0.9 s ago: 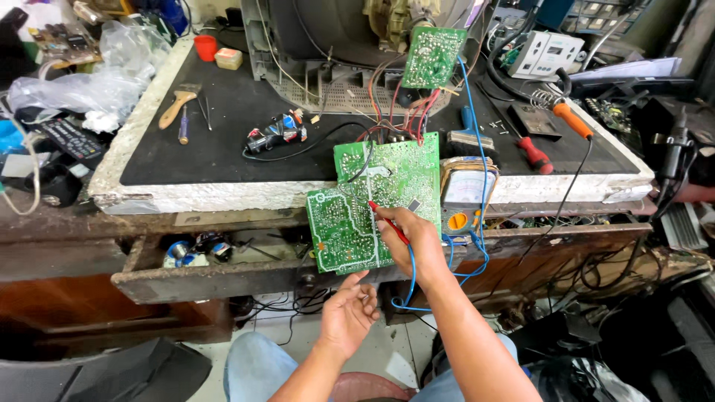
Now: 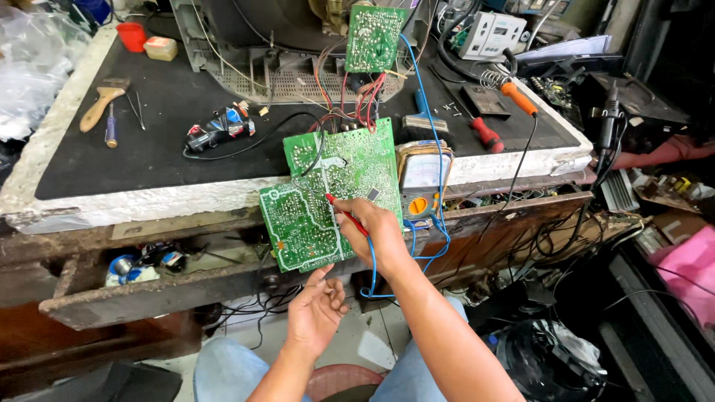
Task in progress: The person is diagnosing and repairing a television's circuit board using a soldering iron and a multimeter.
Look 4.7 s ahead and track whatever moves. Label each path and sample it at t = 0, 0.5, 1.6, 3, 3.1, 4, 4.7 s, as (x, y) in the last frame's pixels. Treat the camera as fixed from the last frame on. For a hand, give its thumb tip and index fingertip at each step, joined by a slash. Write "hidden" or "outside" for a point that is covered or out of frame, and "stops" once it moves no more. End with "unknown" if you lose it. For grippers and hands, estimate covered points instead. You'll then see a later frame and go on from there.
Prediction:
left hand: (326, 287)/(330, 268) (314, 284)/(323, 272) (280, 271)/(291, 274) (280, 270)/(292, 272) (280, 270)/(291, 273) (281, 270)/(291, 272) (330, 291)/(335, 279)

